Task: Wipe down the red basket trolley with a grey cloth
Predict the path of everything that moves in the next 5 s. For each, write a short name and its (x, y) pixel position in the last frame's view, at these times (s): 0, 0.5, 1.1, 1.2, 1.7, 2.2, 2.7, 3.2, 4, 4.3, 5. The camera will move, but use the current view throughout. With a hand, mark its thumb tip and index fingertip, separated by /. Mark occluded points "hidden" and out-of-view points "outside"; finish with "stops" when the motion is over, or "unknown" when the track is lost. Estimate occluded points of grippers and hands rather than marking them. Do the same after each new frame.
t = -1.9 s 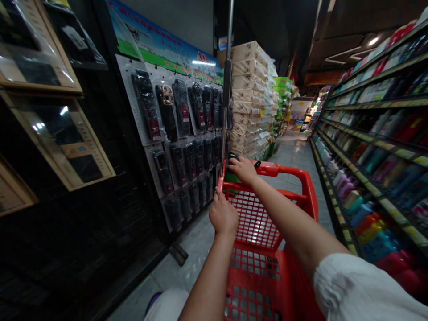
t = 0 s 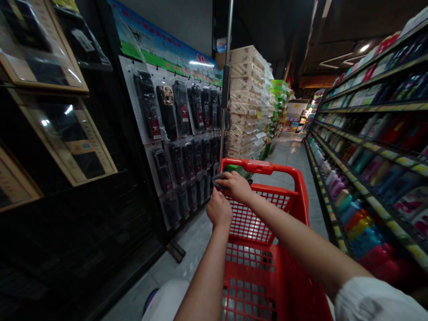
grey cloth: (219, 180) (219, 185) (229, 181) (238, 180) (230, 176) (237, 197) (236, 196) (241, 196) (259, 200) (234, 196) (245, 196)
red basket trolley: (262, 243) (261, 242) (262, 243) (262, 243) (260, 242) (258, 244) (257, 245) (257, 246) (254, 242) stops
right hand: (223, 187)/(215, 182) (221, 190)/(215, 186) (233, 189)/(226, 185) (241, 187)/(234, 181) (223, 185)/(222, 182) (235, 208)/(233, 206) (236, 205)/(231, 202) (240, 204)/(234, 201) (259, 204)/(262, 193) (234, 208)/(228, 196) (239, 207)/(239, 192)

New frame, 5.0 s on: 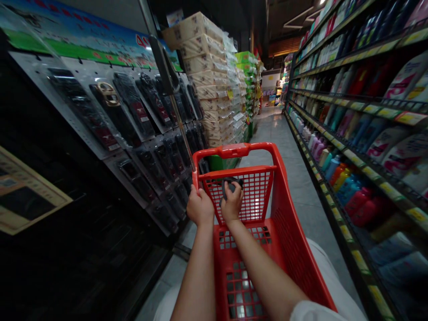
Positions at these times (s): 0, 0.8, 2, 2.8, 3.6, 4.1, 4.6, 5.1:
grey cloth: (229, 185) (262, 195) (262, 212) (217, 190) (226, 217) (230, 218) (233, 188) (237, 222)
right hand: (226, 197)/(223, 183) (260, 201)/(265, 187) (263, 216)/(266, 206) (217, 200)/(211, 189) (224, 224)/(221, 223) (231, 219)/(228, 217) (235, 200)/(227, 190) (239, 227)/(231, 224)

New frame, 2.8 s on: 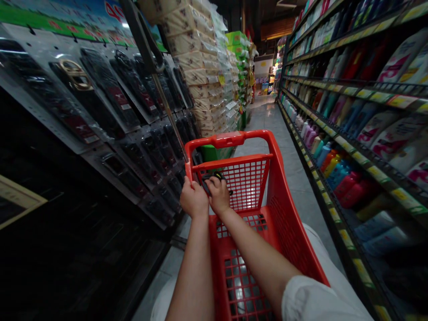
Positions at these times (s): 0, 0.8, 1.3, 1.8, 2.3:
grey cloth: (211, 182) (221, 209) (225, 209) (227, 179) (233, 212)
right hand: (212, 192)/(205, 181) (220, 215)/(217, 215) (227, 210)/(223, 209) (230, 191)/(221, 181) (235, 218)/(227, 215)

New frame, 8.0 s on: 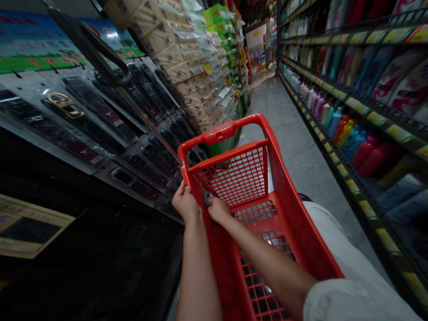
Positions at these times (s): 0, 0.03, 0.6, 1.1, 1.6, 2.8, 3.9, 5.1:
grey cloth: (208, 200) (204, 196) (216, 213) (208, 203) (211, 207) (184, 178) (137, 108) (151, 130)
red basket trolley: (251, 210) (251, 211) (250, 211) (249, 210) (250, 212) (244, 210) (232, 206) (234, 204)
left hand: (189, 186)/(183, 177) (189, 186)/(183, 177) (189, 187)/(185, 177) (190, 187)/(186, 176) (189, 188)/(184, 177) (171, 187)/(186, 180) stops
right hand: (209, 209)/(199, 202) (207, 206)/(197, 198) (218, 217)/(209, 208) (209, 209)/(200, 202) (215, 214)/(204, 203) (187, 185)/(181, 178) (145, 123)/(125, 111) (164, 139)/(142, 132)

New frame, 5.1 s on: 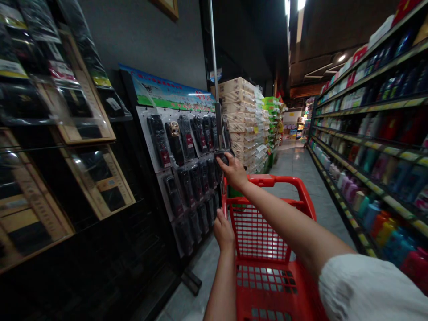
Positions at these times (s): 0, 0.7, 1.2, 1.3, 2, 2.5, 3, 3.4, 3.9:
grey cloth: (223, 160) (227, 209) (234, 235) (232, 231) (236, 238) (231, 221) (231, 232) (233, 248) (235, 268)
red basket trolley: (266, 250) (270, 258) (275, 278) (276, 276) (277, 280) (275, 269) (277, 269) (279, 268) (279, 266)
left hand: (218, 209)/(225, 208) (211, 212)/(223, 205) (207, 215)/(225, 206) (207, 215)/(227, 206) (208, 215)/(228, 207) (215, 211)/(226, 205) (221, 209)/(225, 205) (224, 210)/(227, 206) (228, 209)/(229, 208)
right hand: (227, 168)/(216, 159) (236, 219)/(223, 213) (245, 244)/(227, 237) (244, 241)/(227, 234) (245, 246)/(228, 243) (233, 233)/(227, 214) (231, 245)/(226, 226) unknown

